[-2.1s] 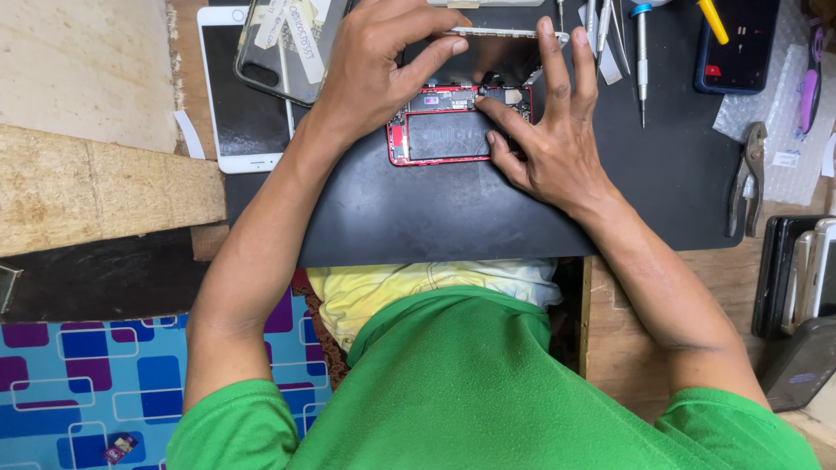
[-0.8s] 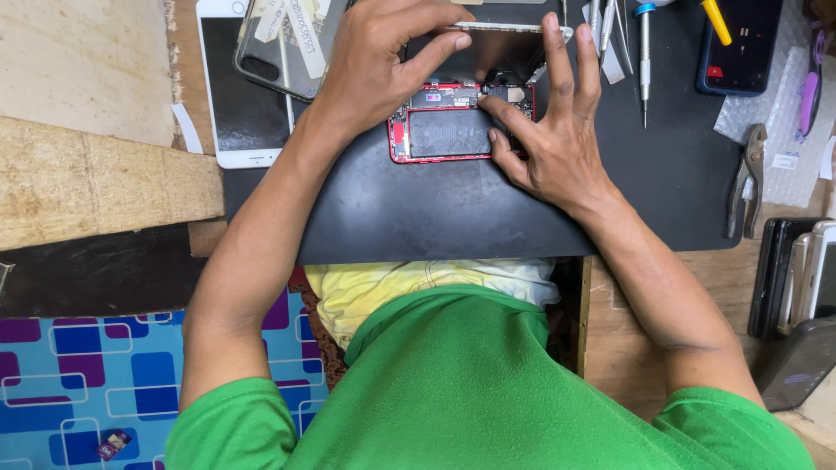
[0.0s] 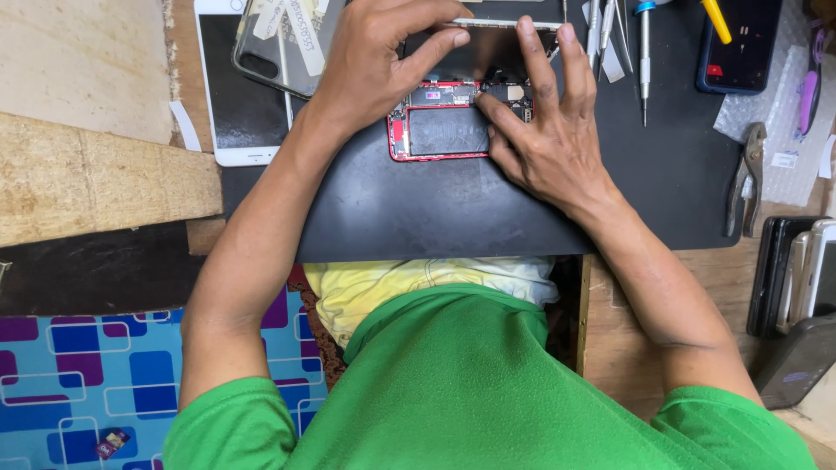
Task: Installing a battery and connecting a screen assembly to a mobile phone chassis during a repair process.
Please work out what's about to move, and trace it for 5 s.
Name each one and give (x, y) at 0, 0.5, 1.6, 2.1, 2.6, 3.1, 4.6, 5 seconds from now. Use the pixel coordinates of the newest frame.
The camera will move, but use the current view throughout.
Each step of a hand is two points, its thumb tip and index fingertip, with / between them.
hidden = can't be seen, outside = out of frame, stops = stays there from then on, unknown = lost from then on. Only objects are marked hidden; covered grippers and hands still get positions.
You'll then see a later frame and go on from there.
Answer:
left hand: (467, 28)/(465, 20) (467, 29)/(466, 20) (467, 31)/(465, 18) (467, 30)/(463, 23) (469, 36)/(463, 30) stops

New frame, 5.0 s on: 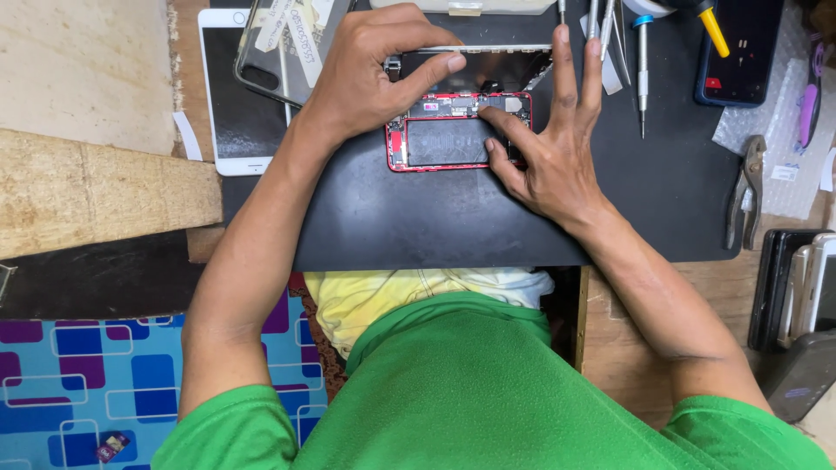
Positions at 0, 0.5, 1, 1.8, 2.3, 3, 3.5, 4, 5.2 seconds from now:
left hand: (464, 57)/(456, 52) (462, 56)/(455, 54) (444, 40)/(446, 56) (423, 34)/(443, 56) (412, 46)/(419, 69) (409, 44)/(402, 76) (411, 42)/(402, 75) stops
right hand: (489, 133)/(481, 111) (490, 133)/(475, 108) (489, 132)/(478, 103) (488, 133)/(481, 115) (444, 119)/(436, 111) (403, 105)/(401, 103) (401, 106)/(397, 108) stops

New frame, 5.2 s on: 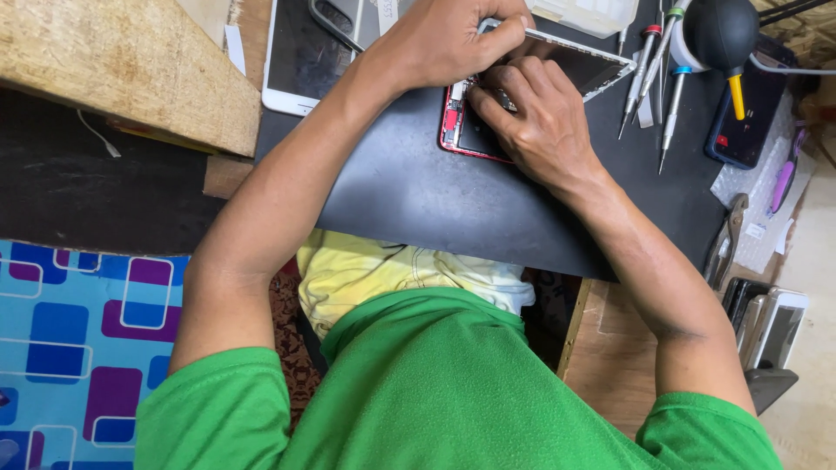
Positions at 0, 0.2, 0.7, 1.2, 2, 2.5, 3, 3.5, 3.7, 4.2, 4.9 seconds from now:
left hand: (513, 24)/(496, 50) (513, 25)/(494, 50) (513, 26)/(492, 52) (516, 25)/(498, 48) (516, 25)/(487, 44) (516, 24)/(484, 43) (518, 22)/(485, 38) (520, 22)/(484, 37) (520, 24)/(488, 41) (522, 25)/(497, 54) (520, 25)/(486, 44)
right hand: (484, 86)/(474, 88) (483, 85)/(473, 86) (484, 86)/(472, 81) (486, 127)/(482, 108) (472, 128)/(476, 94) (478, 130)/(473, 99) (481, 127)/(471, 106) (486, 126)/(473, 104) (485, 126)/(473, 106) (477, 127)/(478, 95) (479, 127)/(476, 99)

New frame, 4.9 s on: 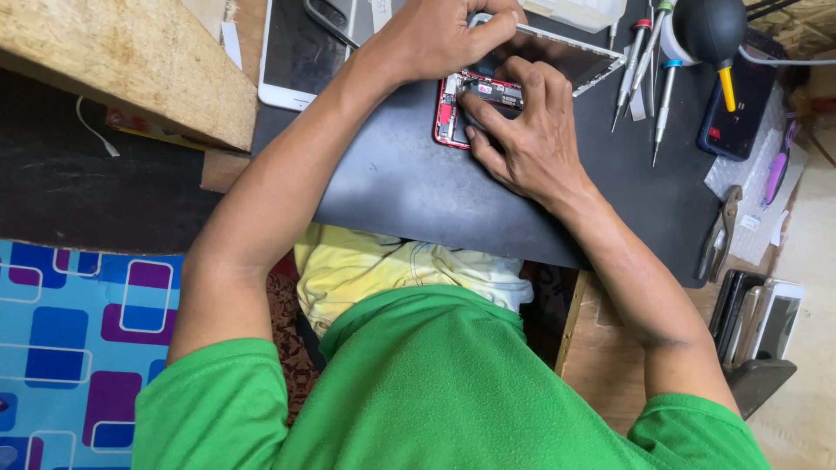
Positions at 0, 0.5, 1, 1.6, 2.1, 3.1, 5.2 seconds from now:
left hand: (508, 19)/(475, 38) (508, 20)/(491, 48) (506, 20)/(487, 42) (508, 21)/(482, 41) (514, 16)/(477, 35) (521, 13)/(526, 34) (511, 6)/(523, 26)
right hand: (471, 120)/(467, 93) (472, 124)/(467, 94) (470, 123)/(468, 89) (470, 123)/(471, 84) (471, 123)/(475, 82) (501, 155)/(505, 109) unknown

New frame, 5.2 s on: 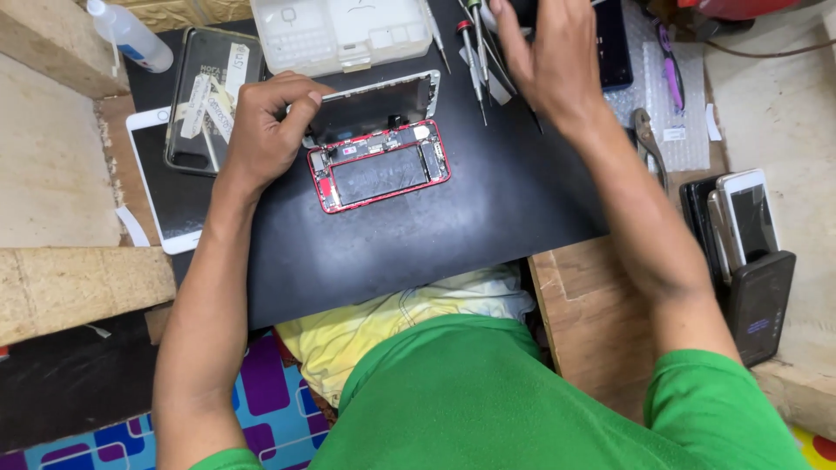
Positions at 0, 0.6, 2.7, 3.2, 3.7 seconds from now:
black rubber air blower with yellow nozzle: hidden (394, 138) (544, 49) hidden hidden

